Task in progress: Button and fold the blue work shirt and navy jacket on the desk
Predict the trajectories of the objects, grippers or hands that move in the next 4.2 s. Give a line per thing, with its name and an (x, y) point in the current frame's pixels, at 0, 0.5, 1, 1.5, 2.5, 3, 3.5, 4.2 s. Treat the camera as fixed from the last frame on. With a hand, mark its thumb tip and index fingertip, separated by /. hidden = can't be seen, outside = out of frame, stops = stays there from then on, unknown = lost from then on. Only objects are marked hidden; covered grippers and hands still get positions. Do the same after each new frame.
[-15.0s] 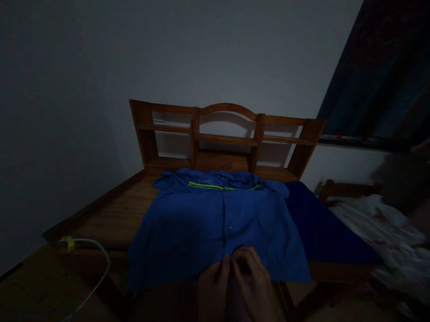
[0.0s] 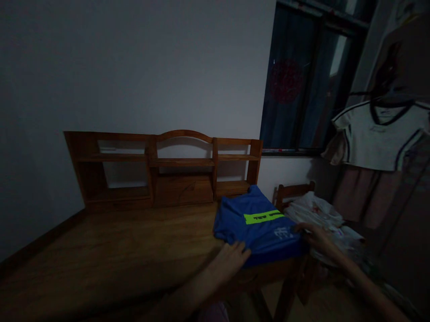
right hand: (304, 232)/(296, 228) (298, 234)/(293, 230) (270, 227)/(270, 215) (263, 221)/(266, 210) (221, 202)/(222, 195) (226, 198)/(226, 197) stops

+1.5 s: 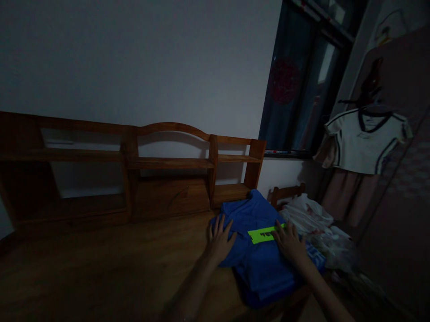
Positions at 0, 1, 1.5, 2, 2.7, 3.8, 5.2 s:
left hand: (235, 235)/(233, 221) (225, 229)/(221, 222) (225, 229)/(223, 222) stops
right hand: (274, 233)/(276, 220) (222, 212)/(223, 203) (228, 206)/(227, 205) (229, 206)/(228, 205) (231, 207)/(227, 207) (223, 210)/(225, 208) (226, 207)/(224, 207)

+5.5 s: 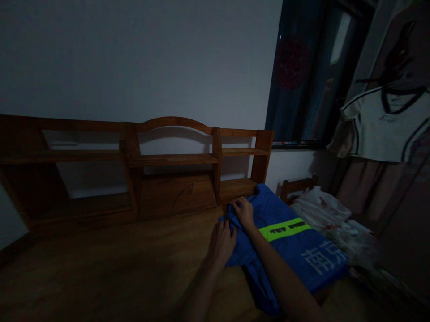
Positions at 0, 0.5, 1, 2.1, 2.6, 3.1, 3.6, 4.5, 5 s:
left hand: (234, 227)/(232, 222) (234, 228)/(232, 221) (234, 227)/(231, 221) (234, 228)/(231, 221) (234, 227)/(232, 222) (234, 227)/(231, 221) (234, 228)/(232, 221) (235, 227)/(228, 215) (234, 227)/(228, 213)

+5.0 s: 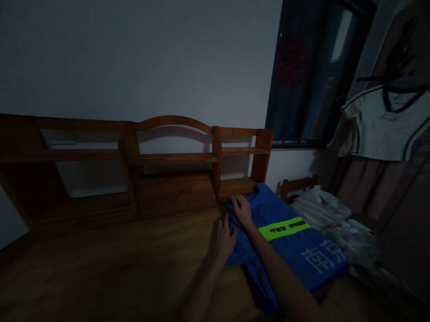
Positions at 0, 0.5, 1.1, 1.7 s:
left hand: (234, 226)/(228, 212) (233, 224)/(231, 211) (230, 225)/(226, 217) (221, 221)/(219, 212)
right hand: (234, 198)/(231, 200) (236, 198)/(233, 207) (233, 199)/(229, 203) (228, 201)/(230, 213)

